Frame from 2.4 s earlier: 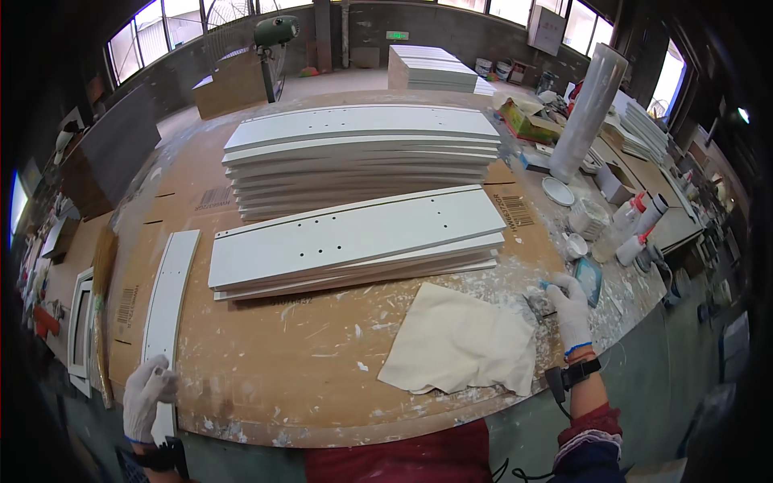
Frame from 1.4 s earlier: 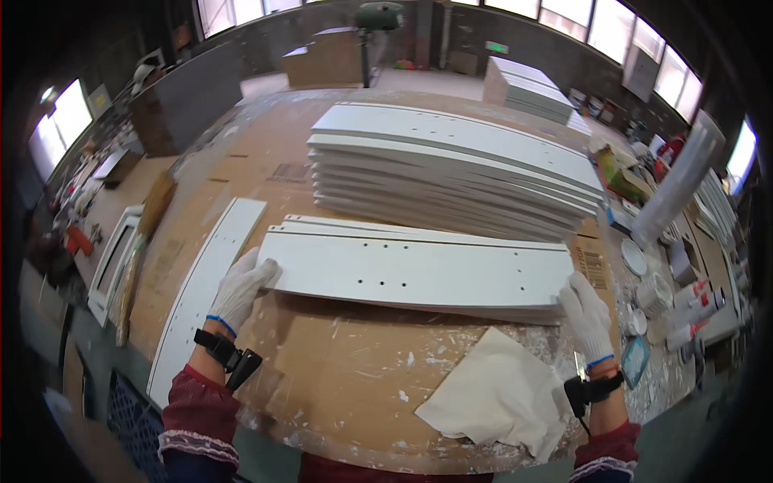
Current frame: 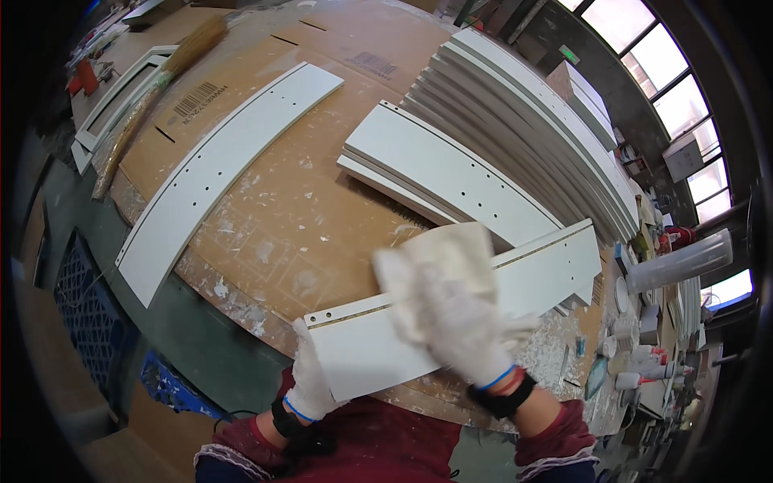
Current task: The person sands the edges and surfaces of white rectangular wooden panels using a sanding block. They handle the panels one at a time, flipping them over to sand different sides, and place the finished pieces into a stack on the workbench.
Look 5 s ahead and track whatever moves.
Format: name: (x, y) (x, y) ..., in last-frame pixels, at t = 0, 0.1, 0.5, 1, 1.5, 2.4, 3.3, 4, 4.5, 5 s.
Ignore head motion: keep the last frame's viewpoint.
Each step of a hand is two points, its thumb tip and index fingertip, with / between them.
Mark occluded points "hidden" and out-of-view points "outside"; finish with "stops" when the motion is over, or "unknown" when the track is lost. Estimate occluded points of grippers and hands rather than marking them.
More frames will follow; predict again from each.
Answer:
white grooved wooden panel: (465, 302) (477, 310) (465, 326) (459, 317) (457, 308) (406, 283) (408, 286) (419, 306) (436, 298) (437, 305)
cream wiping cloth: (441, 278) (344, 329) (594, 249) (537, 263) (544, 323) (510, 293) (527, 233) (482, 248) (384, 415) (567, 338)
left hand: (311, 322)/(360, 317) (336, 351)/(360, 336) (325, 326)/(374, 318) (318, 336)/(358, 323) (329, 342)/(321, 303) (287, 385)/(298, 361) (262, 363)/(281, 349) (272, 361)/(309, 346) (276, 358)/(318, 335) (263, 351)/(329, 330)
right hand: (430, 319)/(430, 272) (363, 359)/(343, 313) (570, 241)/(576, 227) (534, 285)/(547, 258) (561, 305)/(551, 302) (509, 335)/(509, 317) (500, 257)/(502, 217) (460, 261)/(465, 225) (413, 399)/(398, 378) (574, 319)/(592, 302)

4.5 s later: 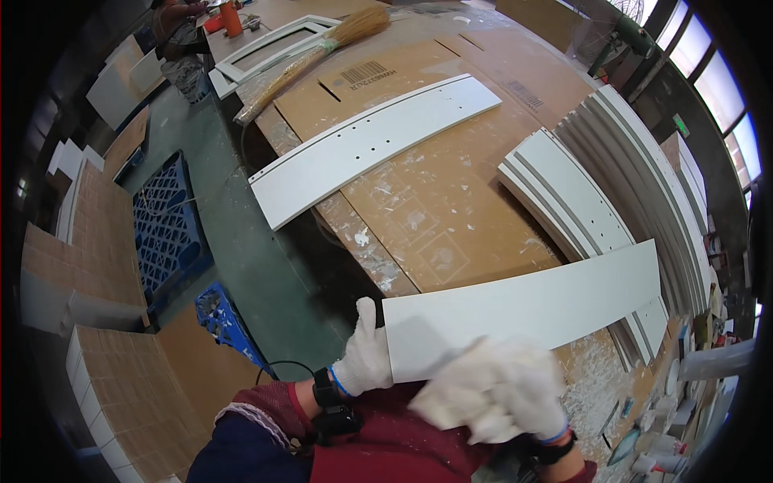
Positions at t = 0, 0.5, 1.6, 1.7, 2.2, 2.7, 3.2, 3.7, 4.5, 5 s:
white grooved wooden panel: (531, 312) (531, 320) (546, 312) (540, 314) (545, 309) (524, 281) (530, 288) (534, 295) (524, 308) (519, 312)
cream wiping cloth: (477, 386) (623, 383) (497, 316) (446, 357) (643, 346) (646, 333) stops
thin metal scraper blade: hidden hidden hidden hidden (560, 441) (552, 433) (535, 424) (629, 256) (455, 356) (571, 270)
left hand: (389, 314)/(427, 309) (389, 299)/(444, 305) (374, 303)/(441, 303) (374, 304)/(441, 307) (402, 316)/(423, 307) (369, 319)/(389, 308) (392, 334)/(421, 328) (397, 332)/(433, 328) (377, 321)/(447, 322) (414, 368)/(447, 347)
right hand: (501, 381)/(492, 362) (631, 371)/(649, 361) (493, 353)/(491, 313) (430, 391)/(417, 359) (662, 353)/(681, 330) (532, 438)/(555, 429) (529, 438)/(535, 434) (634, 272)/(634, 263) (468, 382)/(463, 373) (565, 296)/(566, 288)

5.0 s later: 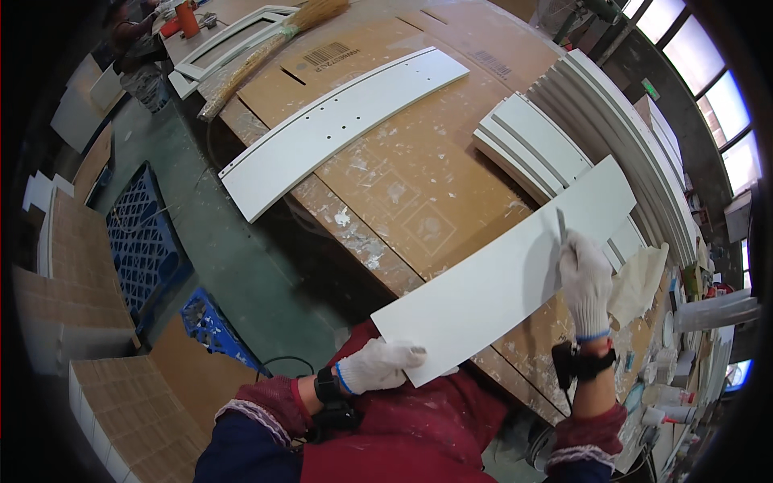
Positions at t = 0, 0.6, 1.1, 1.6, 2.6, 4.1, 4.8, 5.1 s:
white grooved wooden panel: (513, 275) (486, 271) (478, 260) (462, 263) (482, 256) (520, 263) stops
thin metal scraper blade: (562, 227) (530, 225) (544, 258) (575, 237) (653, 232) hidden (613, 237) (421, 320)
left hand: (416, 346)/(445, 320) (354, 354)/(366, 331) (301, 319)/(314, 310) (285, 314)/(296, 306) (265, 301)/(262, 284) (418, 326)/(423, 298) (402, 293)/(427, 289) (374, 273)/(422, 267)
right hand: (556, 254)/(556, 247) (544, 246)/(540, 238) (573, 276)/(570, 263) (602, 252)/(601, 247) (651, 239)/(642, 236) (475, 240)/(470, 234) (613, 250)/(615, 244) (442, 343)/(438, 326)

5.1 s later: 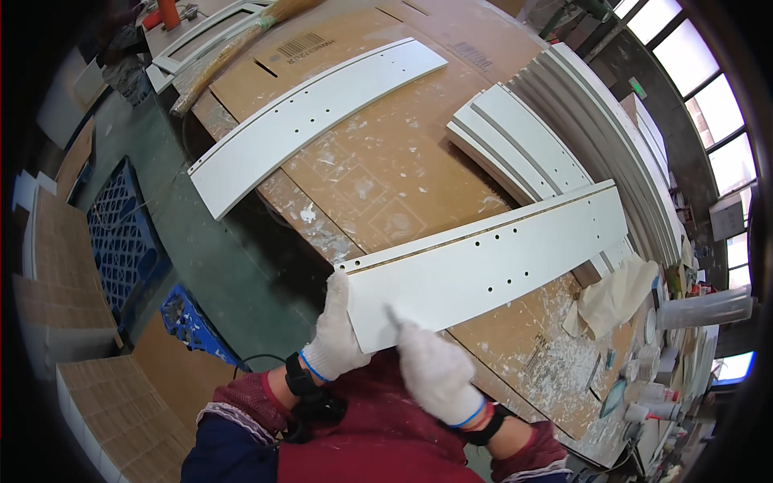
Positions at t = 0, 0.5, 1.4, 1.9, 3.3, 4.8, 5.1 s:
white grooved wooden panel: (495, 263) (496, 263) (469, 275) (455, 267) (522, 274) (518, 306) (516, 312)
thin metal scraper blade: (394, 318) (376, 326) (628, 254) (606, 211) (563, 332) stops
small blue sanding block: hidden hidden hidden hidden (601, 358) (421, 403) (428, 404)
left hand: (340, 272)/(391, 265) (324, 270)/(384, 265) (278, 294)/(293, 281) (264, 297)/(275, 284) (396, 350)/(411, 335) (416, 369)/(432, 342) (432, 343)/(448, 349)
right hand: (413, 343)/(408, 326) (402, 349)/(398, 340) (617, 265)/(618, 260) (599, 229)/(600, 224) (605, 364)/(620, 364) (412, 424)/(418, 402) (417, 425)/(422, 410)

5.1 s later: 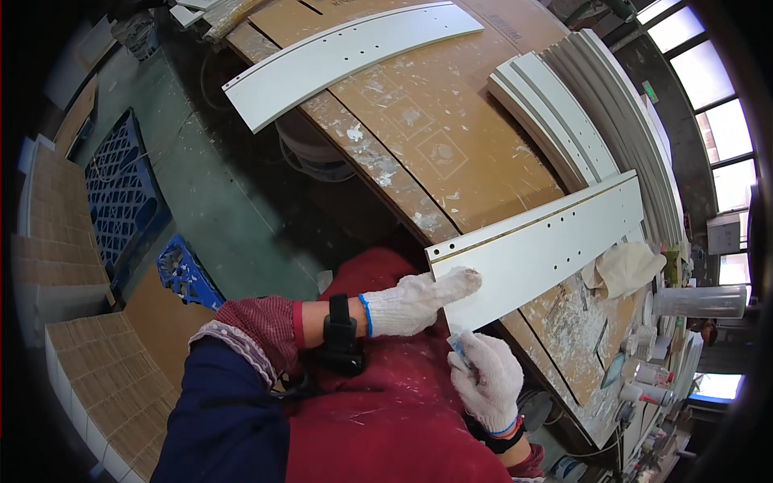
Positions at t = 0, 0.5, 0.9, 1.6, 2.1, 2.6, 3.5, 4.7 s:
white grooved wooden panel: (550, 248) (544, 248) (540, 246) (546, 240) (530, 238) (485, 218) (467, 228) (349, 36)
small blue sanding block: (458, 345) (477, 351) (458, 343) (428, 260) (473, 260) (635, 276) (647, 239) (644, 256)
left hand: (470, 274)/(479, 286) (466, 275)/(475, 286) (458, 271)/(468, 277) (425, 315)/(452, 304) (421, 285)/(439, 264) (316, 205)/(326, 208) (288, 213)/(294, 215) (202, 116)/(216, 112)
right hand: (453, 363)/(463, 342) (479, 363)/(491, 345) (458, 358)/(470, 335) (439, 281)/(437, 247) (481, 273)/(480, 242) (632, 283)/(632, 275) (644, 250)/(647, 240) (643, 264)/(646, 253)

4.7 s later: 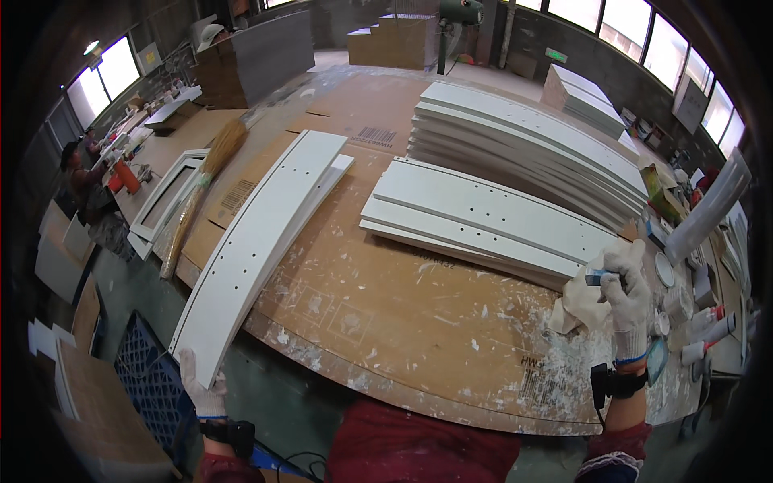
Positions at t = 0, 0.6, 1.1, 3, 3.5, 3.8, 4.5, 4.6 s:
white grooved wooden panel: (254, 242) (259, 241) (288, 227) stops
white grooved wooden panel: (486, 205) (486, 205) (486, 205) (483, 233) (459, 299) (465, 310) stops
cream wiping cloth: (586, 296) (586, 296) (586, 296) (586, 296) (644, 245) (516, 307) (502, 318) (494, 344)
small blue sanding block: (597, 278) (594, 289) (624, 291) hidden (606, 332) stops
left hand: (185, 353)/(193, 344) (186, 318)/(201, 324) (242, 313)/(245, 325) (335, 203)/(334, 208) (288, 310)/(296, 306) (308, 366)/(315, 352) (312, 377)/(316, 369) (312, 376)/(316, 368)
right hand: (607, 277)/(606, 261) (606, 290)/(605, 278) (633, 290)/(627, 282) (610, 270)/(605, 261) (668, 230)/(683, 215) (490, 319)/(479, 292) (469, 338)/(463, 301) (437, 371)/(417, 339)

